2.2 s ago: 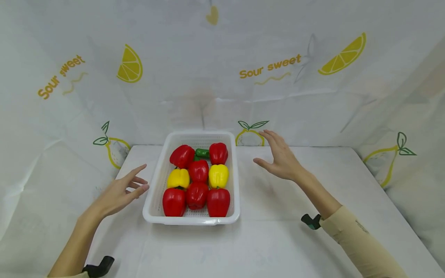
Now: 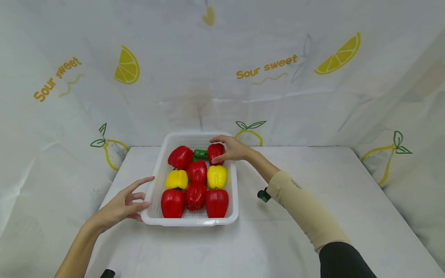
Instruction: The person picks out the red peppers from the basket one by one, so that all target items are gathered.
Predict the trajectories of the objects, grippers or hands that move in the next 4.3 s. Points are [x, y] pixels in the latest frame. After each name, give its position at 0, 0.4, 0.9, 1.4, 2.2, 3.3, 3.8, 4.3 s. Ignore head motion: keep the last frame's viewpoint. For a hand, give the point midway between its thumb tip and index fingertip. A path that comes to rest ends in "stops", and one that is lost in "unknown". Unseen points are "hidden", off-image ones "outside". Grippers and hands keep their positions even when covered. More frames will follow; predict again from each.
red bell pepper: [216, 154] [216, 153] [216, 153] [216, 153] [214, 149] [229, 138] [240, 137] [250, 140]
right hand: [216, 151] [216, 154] [217, 154] [217, 154] [217, 148] [232, 137] [245, 136] [255, 138]

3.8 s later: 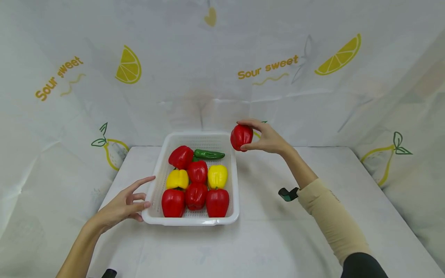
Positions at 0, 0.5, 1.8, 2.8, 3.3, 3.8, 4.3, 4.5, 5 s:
red bell pepper: [241, 137] [251, 139] [252, 148] [252, 151] stops
right hand: [246, 136] [255, 138] [255, 145] stops

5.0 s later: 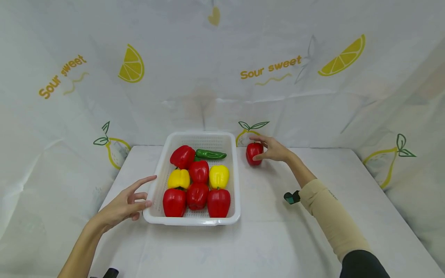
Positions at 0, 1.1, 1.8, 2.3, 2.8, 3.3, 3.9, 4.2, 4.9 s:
right hand: [257, 148] [254, 145] [241, 154] [229, 171] [221, 183] [217, 196] [218, 201] stops

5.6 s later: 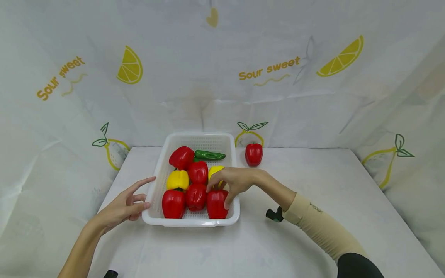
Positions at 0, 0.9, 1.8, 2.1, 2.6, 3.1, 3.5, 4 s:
red bell pepper: [217, 204] [217, 194] [236, 169] [244, 162] [263, 151] [272, 149] [311, 185] [311, 185]
right hand: [220, 202] [222, 189] [245, 165] [254, 158] [271, 147] [281, 145] [285, 152] [297, 156]

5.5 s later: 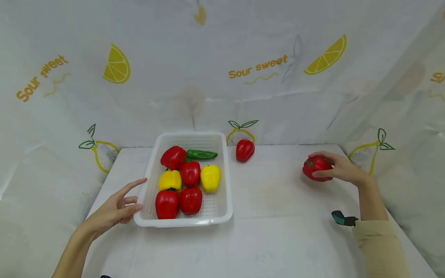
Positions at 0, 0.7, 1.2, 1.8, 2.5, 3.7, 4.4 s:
red bell pepper: [317, 168] [290, 156] [274, 153] [265, 154] [265, 153] hidden [263, 151]
right hand: [318, 166] [291, 152] [275, 147] [269, 148] [269, 145] [251, 148] [263, 146]

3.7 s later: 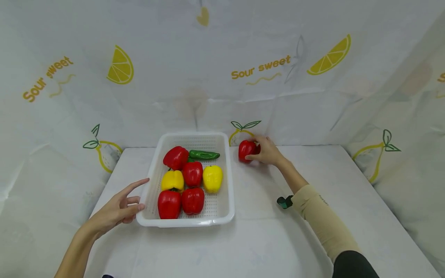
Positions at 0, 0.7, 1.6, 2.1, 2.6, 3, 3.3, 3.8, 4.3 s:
right hand: [253, 149] [266, 146] [268, 147] [268, 144] [262, 139] [252, 138] [241, 139] [221, 145] [205, 158]

